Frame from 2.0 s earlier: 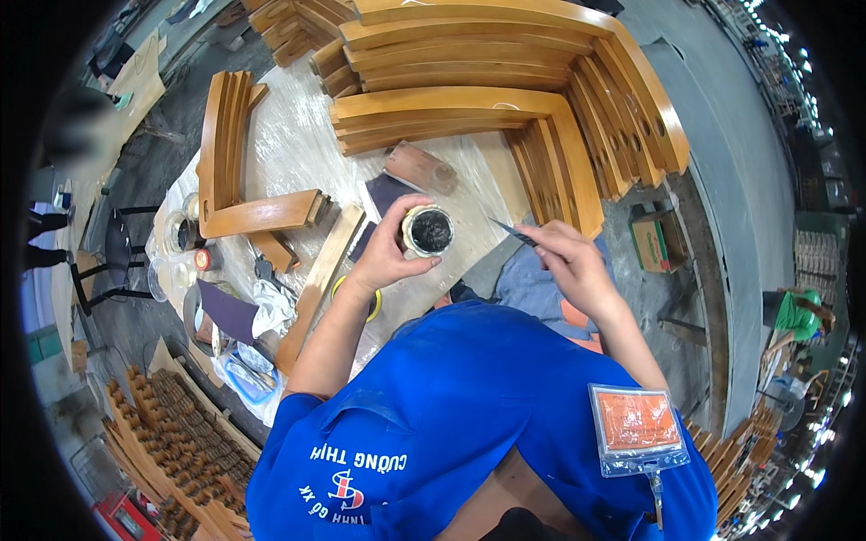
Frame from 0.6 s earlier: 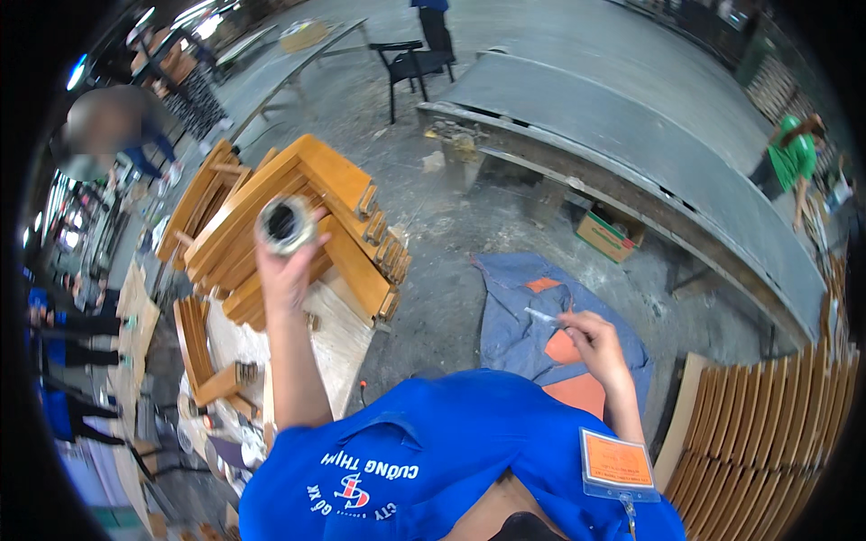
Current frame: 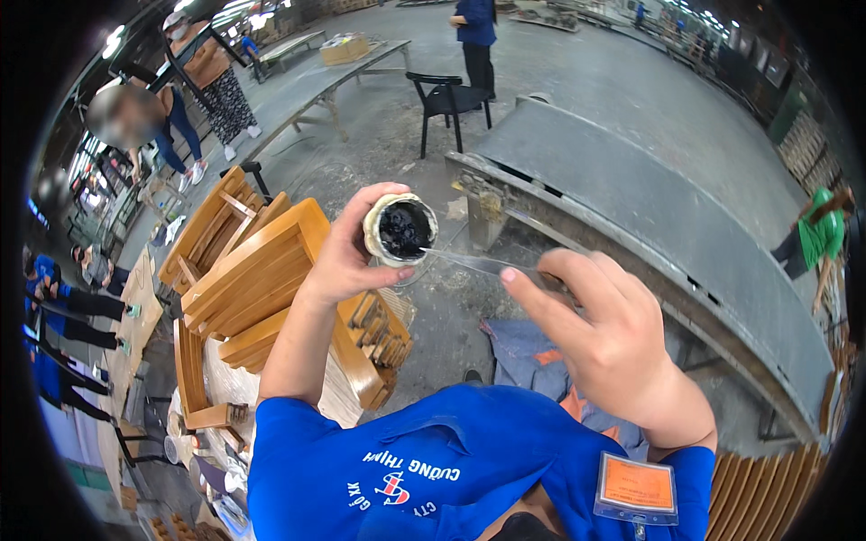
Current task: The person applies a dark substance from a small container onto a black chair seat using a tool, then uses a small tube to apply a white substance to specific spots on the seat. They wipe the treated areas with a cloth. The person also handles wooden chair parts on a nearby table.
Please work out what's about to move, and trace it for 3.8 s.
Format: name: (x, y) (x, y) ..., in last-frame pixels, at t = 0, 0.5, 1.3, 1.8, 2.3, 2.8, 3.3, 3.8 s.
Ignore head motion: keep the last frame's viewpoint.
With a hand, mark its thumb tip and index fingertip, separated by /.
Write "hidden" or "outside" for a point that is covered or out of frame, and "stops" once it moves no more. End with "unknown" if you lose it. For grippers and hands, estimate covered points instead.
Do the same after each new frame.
small jar of dark filler: (402, 229) (372, 178) (420, 82) (393, 64) (359, 65) (378, 57) (406, 43) (408, 57)
pointed metal putty knife: (484, 265) (403, 159) (465, 62) (419, 58) (376, 64) (397, 53) (423, 42) (456, 37)
left hand: (412, 274)/(401, 186) (385, 208)/(371, 152) (435, 95)/(415, 74) (401, 73)/(394, 57) (361, 73)/(363, 59) (380, 60)/(381, 54) (409, 48)/(406, 37) (413, 56)/(406, 58)
right hand: (550, 311)/(519, 275) (428, 177)/(419, 165) (499, 74)/(480, 60) (443, 60)/(429, 53) (396, 64)/(383, 58) (402, 54)/(397, 51) (434, 43)/(426, 39) (454, 41)/(453, 40)

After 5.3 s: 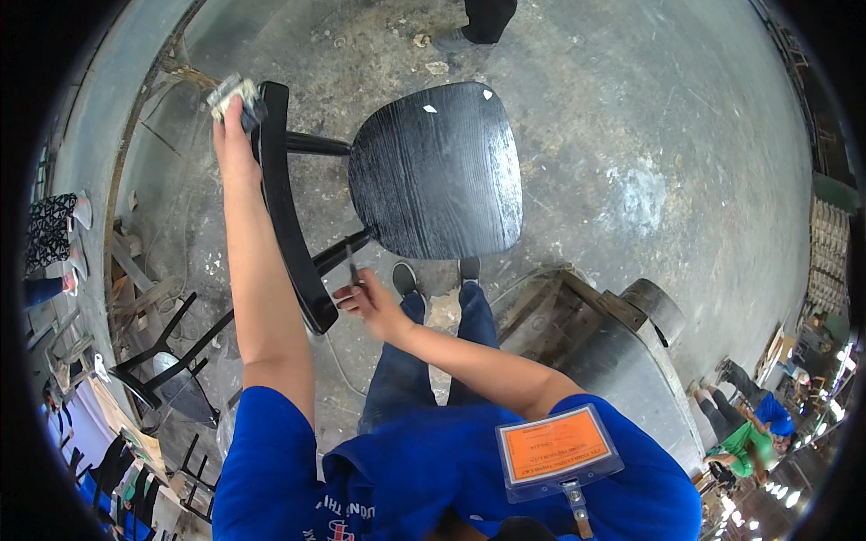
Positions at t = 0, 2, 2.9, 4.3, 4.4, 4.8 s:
small jar of dark filler: (235, 100) (253, 78) hidden (324, 540) outside outside
pointed metal putty knife: (353, 268) (463, 115) (476, 134) outside outside outside
black wooden chair: (422, 176) (416, 175) (418, 180) (406, 213) stops
left hand: (233, 97)/(233, 94) (244, 66)/(254, 53) (265, 57)/(247, 44) (349, 539)/(309, 538) outside outside
right hand: (351, 289)/(348, 284) (444, 126)/(468, 111) (460, 135)/(475, 137) outside outside outside

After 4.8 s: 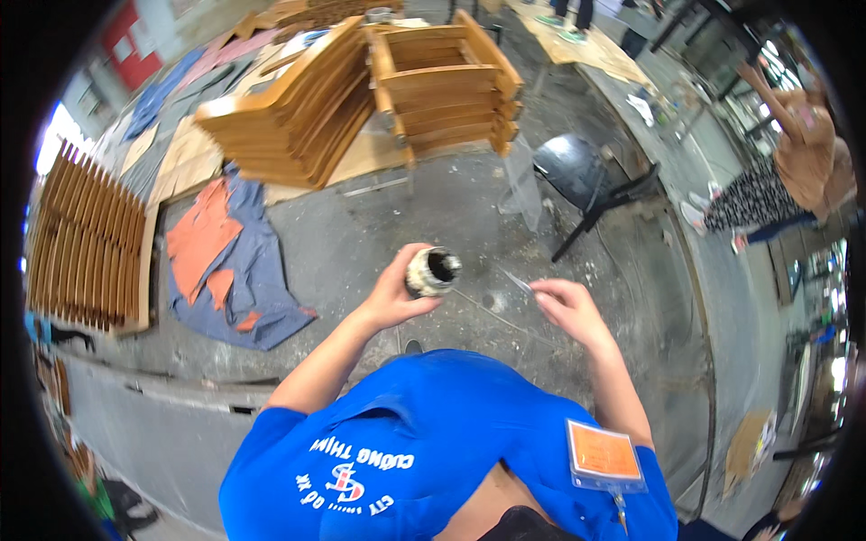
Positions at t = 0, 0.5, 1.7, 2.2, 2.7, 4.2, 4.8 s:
small jar of dark filler: (433, 270) (382, 219) (162, 176) (256, 100) (298, 105) stops
pointed metal putty knife: (518, 281) (448, 188) (160, 159) (264, 88) hidden (319, 98) (319, 98)
purple abrasive pad: hidden hidden (288, 73) (288, 73) (288, 73) (328, 83) (266, 84)
left hand: (438, 300)/(433, 250) (395, 258)/(362, 219) (166, 187)/(167, 184) (265, 117)/(267, 106) (307, 128)/(319, 114) (358, 90)/(361, 91) (279, 90)/(282, 89)
right hand: (534, 300)/(525, 291) (451, 200)/(449, 201) (286, 92)/(290, 90) (274, 100)/(280, 89) (276, 104)/(283, 92) (273, 110)/(283, 98) (283, 106)/(289, 97)

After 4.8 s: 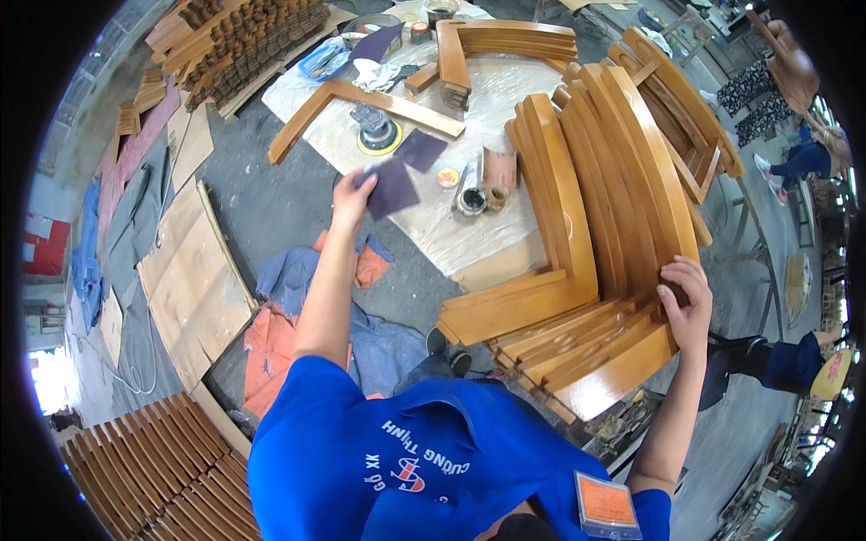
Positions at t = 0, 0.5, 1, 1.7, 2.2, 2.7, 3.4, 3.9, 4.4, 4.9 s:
purple abrasive pad: (391, 189) (357, 306) (278, 325) hidden hidden (236, 148) (321, 102) (323, 113) (331, 142) (384, 148)
small white glue tube: hidden hidden hidden hidden hidden outside (335, 121) (298, 147) (280, 163) (283, 167)
left hand: (376, 178)/(371, 173) (352, 288)/(348, 282) (284, 318)/(282, 308) (286, 302)/(285, 299) (217, 319)/(215, 318) (227, 142)/(225, 141) (321, 121)/(335, 113) (301, 137)/(311, 141) (289, 139)/(296, 144) (295, 137)/(308, 145)
right hand: (664, 290)/(668, 277) (662, 290)/(666, 274) (501, 175)/(497, 146) outside (477, 20)/(472, 16) outside (350, 116)/(356, 114) (330, 144)/(344, 131) (341, 160)/(343, 139) (380, 169)/(379, 145)

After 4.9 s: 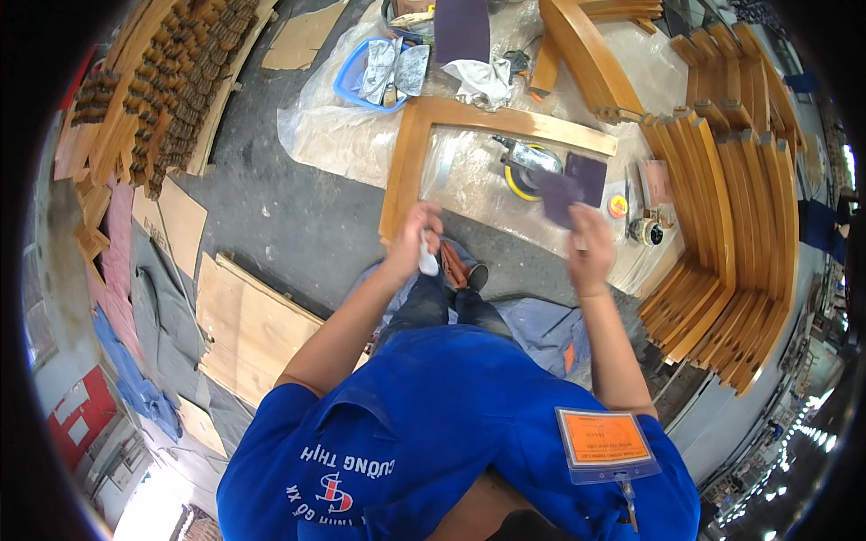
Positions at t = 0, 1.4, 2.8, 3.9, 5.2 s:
purple abrasive pad: (559, 197) (620, 175) (620, 175) (813, 228) (818, 361)
small white glue tube: (428, 257) (449, 255) (518, 201) hidden (821, 348)
flat metal scraper blade: hidden (489, 233) hidden (714, 478) hidden
left hand: (421, 210)/(437, 209) (460, 221)/(467, 227) (537, 211)/(531, 204) (812, 212)/(811, 183) (827, 353)/(828, 349)
right hand: (574, 232)/(573, 209) (484, 215)/(487, 211) (567, 281)/(568, 285) (709, 497)/(710, 496) (766, 422)/(767, 420)

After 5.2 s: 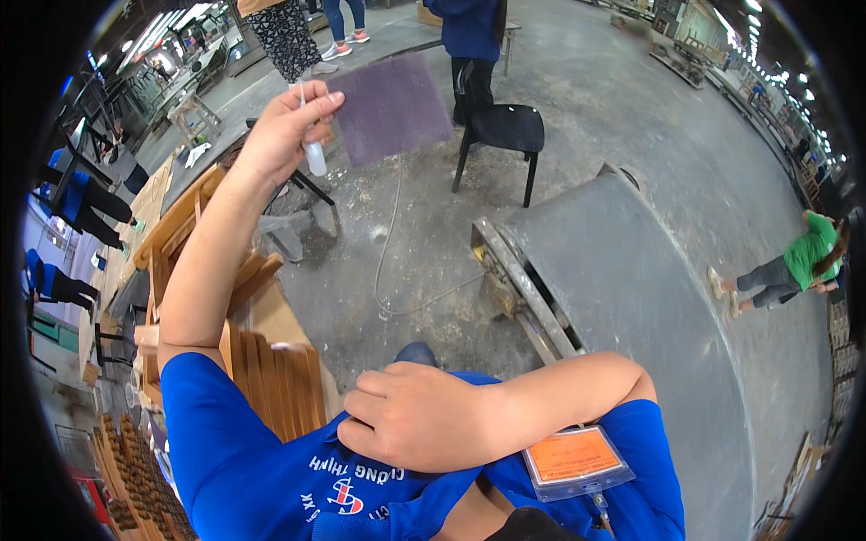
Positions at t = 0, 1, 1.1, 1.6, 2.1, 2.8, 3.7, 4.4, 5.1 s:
black wooden chair: (503, 128) (503, 128) (503, 128) (503, 128) (503, 128) (517, 139) (532, 111) stops
purple abrasive pad: (390, 108) (479, 101) (477, 94) (503, 94) (540, 150) (521, 190) (532, 109) (534, 99) (535, 98)
small white glue tube: (313, 149) (447, 91) (462, 92) (494, 93) (454, 89) (466, 87) (530, 108) (529, 97) (530, 95)
left hand: (338, 97)/(330, 100) (454, 81)/(457, 72) (467, 86)/(473, 73) (498, 97)/(500, 95) (453, 83)/(455, 87) (466, 83)/(467, 87) (532, 110)/(532, 114) (533, 97)/(532, 102) (533, 96)/(533, 101)
right hand: (373, 439)/(374, 430) (477, 120)/(480, 106) (468, 110)/(474, 98) (489, 106)/(495, 103) (546, 151)/(546, 155) (528, 198)/(525, 204) (557, 158)/(554, 161) (563, 175)/(567, 178) (564, 176)/(568, 179)

